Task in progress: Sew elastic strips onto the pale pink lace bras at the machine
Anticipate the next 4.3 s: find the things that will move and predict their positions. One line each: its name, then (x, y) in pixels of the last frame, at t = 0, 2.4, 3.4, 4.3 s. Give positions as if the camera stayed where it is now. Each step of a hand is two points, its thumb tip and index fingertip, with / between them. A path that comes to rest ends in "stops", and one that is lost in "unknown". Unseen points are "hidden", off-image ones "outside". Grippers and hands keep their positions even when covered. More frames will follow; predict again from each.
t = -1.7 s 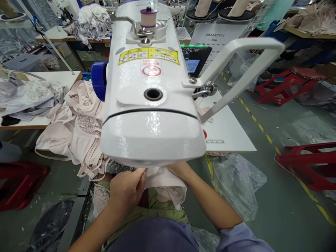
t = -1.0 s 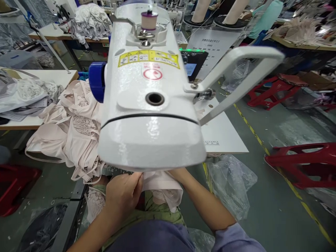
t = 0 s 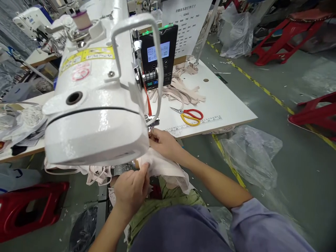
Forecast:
pale pink lace bra: (163, 170) (161, 197) (168, 205) (159, 216)
pale pink elastic strip: hidden hidden (177, 101) (160, 189)
right hand: (146, 140)/(147, 142) (184, 180)/(188, 186) (177, 110)/(172, 112) (159, 188)/(160, 204)

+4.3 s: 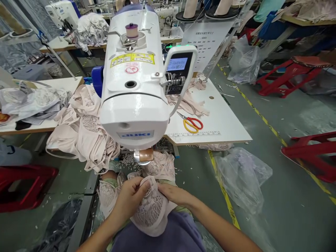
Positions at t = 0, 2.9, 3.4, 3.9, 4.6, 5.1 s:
pale pink lace bra: (151, 206) (147, 181) (151, 171) (153, 170) (158, 167) (159, 170)
left hand: (149, 182)/(143, 193) (141, 159)/(146, 160) (138, 162)/(143, 161) (141, 163)/(146, 158) (154, 168)/(151, 153) (151, 166)/(151, 151)

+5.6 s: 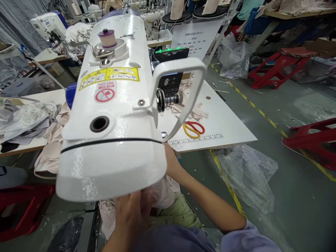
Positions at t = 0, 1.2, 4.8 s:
pale pink lace bra: (160, 194) (147, 190) hidden
left hand: (146, 190)/(142, 173) (120, 178)/(124, 175) unknown
right hand: (150, 150)/(147, 149) (151, 171)/(153, 163) unknown

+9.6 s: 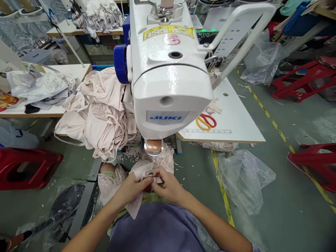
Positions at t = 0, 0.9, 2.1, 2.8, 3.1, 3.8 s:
pale pink lace bra: (141, 178) (136, 180) (142, 175) (142, 171) (145, 170) (149, 174)
right hand: (153, 181)/(154, 177) (152, 179)/(148, 178) (159, 182)/(156, 186) (161, 174)/(157, 173) (162, 178)/(163, 177) (158, 181)/(159, 182)

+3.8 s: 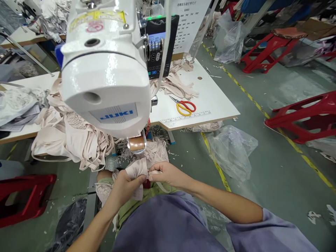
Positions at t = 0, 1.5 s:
pale pink lace bra: (138, 174) (127, 153)
left hand: (146, 175)/(144, 182) (134, 162)/(138, 151)
right hand: (148, 178)/(150, 179) (143, 143)/(139, 144)

